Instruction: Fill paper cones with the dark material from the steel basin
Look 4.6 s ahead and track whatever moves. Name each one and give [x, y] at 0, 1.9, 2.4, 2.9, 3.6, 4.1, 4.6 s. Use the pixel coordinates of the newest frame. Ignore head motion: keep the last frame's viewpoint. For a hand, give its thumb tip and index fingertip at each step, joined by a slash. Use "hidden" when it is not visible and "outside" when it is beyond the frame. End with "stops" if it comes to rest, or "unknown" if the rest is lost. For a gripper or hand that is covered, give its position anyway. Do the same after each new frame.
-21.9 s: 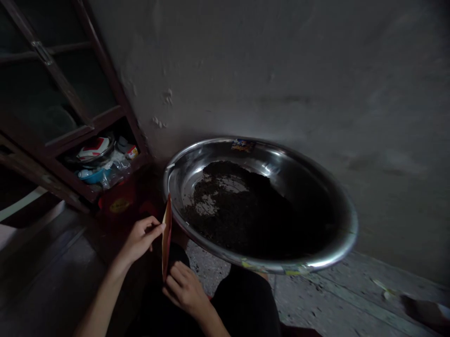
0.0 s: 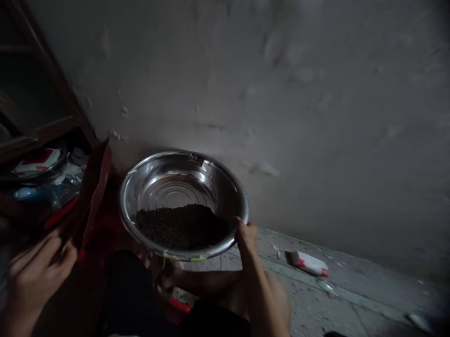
red paper pouch with gold emblem: [90, 198] [195, 202] [184, 186] [177, 176] [185, 184] [185, 184] [175, 188]
left hand: [69, 244]/[68, 251] [185, 229]/[185, 233] [163, 199]/[164, 189] [157, 206]/[156, 193] [164, 200]/[151, 187] [185, 248]/[169, 223] [177, 243]/[178, 226]

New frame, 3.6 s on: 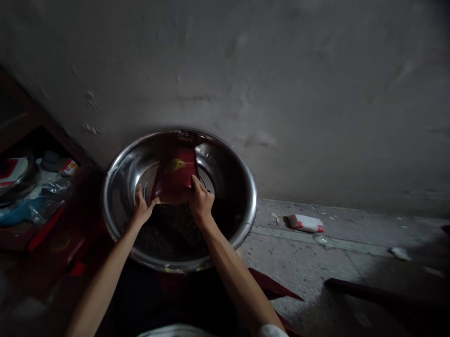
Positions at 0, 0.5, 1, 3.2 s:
red paper pouch with gold emblem: [176, 175] [175, 176] [165, 182] [162, 180]
left hand: [156, 197]/[139, 185] [187, 246]/[167, 220] [178, 241]/[176, 222] unknown
right hand: [195, 188]/[192, 176] [196, 188]/[194, 176] [184, 184]/[180, 175] [183, 181]/[181, 176]

